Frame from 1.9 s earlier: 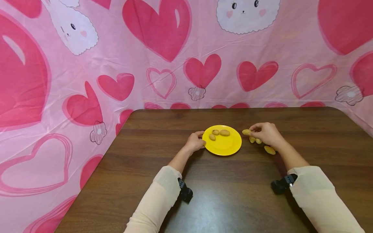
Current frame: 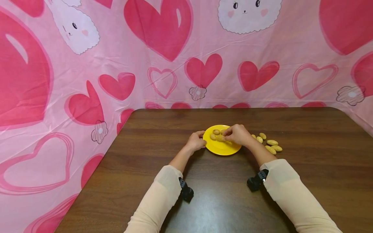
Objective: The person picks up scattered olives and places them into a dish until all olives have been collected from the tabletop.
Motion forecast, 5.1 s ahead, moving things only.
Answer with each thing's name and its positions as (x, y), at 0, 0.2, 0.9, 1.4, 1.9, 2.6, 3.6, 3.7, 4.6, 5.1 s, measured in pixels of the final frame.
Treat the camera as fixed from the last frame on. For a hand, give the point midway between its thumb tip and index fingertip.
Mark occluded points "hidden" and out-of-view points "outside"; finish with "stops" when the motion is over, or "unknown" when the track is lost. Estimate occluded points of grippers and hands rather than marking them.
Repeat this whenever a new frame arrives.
right hand: (224, 138) (224, 139) (224, 139) (225, 138) (226, 137) (234, 136) (256, 131) (259, 132) (266, 136) (265, 137)

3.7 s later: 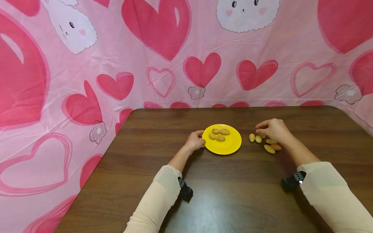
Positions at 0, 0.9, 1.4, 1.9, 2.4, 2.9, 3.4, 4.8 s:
yellow-green olive: (262, 136) (262, 136) (261, 134) (261, 134) (260, 133) (258, 129) (253, 129) (235, 133)
right hand: (258, 131) (265, 135) (264, 136) (263, 136) (263, 134) (261, 130) (256, 130) (237, 133)

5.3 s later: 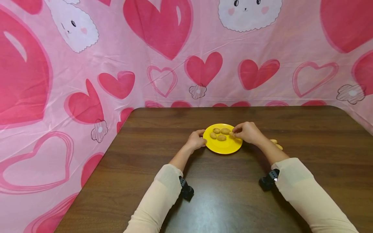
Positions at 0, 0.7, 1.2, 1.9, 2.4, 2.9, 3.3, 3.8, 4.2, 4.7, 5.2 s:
right hand: (233, 135) (231, 136) (231, 136) (231, 136) (232, 133) (235, 131) (240, 131) (249, 129) (256, 131) (261, 137) (261, 138)

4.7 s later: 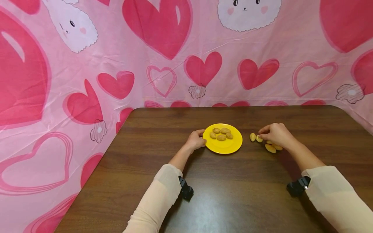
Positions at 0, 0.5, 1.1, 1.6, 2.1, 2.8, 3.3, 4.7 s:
yellow-green olive: (259, 138) (259, 138) (258, 139) (258, 135) (254, 133) (244, 134) (237, 135) (223, 139)
right hand: (261, 136) (261, 138) (260, 140) (259, 136) (255, 133) (245, 134) (238, 134) (223, 140)

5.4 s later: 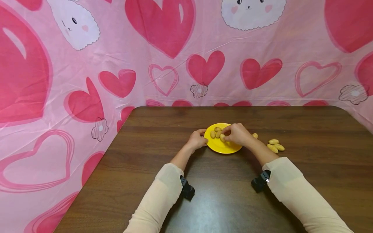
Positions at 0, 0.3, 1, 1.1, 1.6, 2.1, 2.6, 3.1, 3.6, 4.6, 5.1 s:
right hand: (222, 137) (223, 137) (223, 138) (223, 137) (226, 135) (229, 135) (234, 134) (243, 132) (249, 131) (256, 137) (255, 138)

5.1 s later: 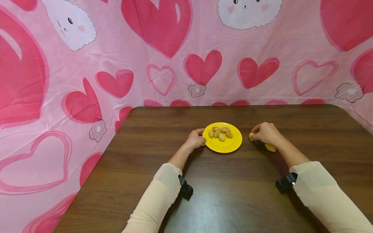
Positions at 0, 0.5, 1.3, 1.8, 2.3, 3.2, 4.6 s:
yellow-green olive: (251, 137) (251, 136) (248, 132) (243, 131) (238, 133) (231, 137) (229, 138)
right hand: (253, 137) (252, 136) (249, 133) (243, 132) (239, 133) (233, 137) (229, 139)

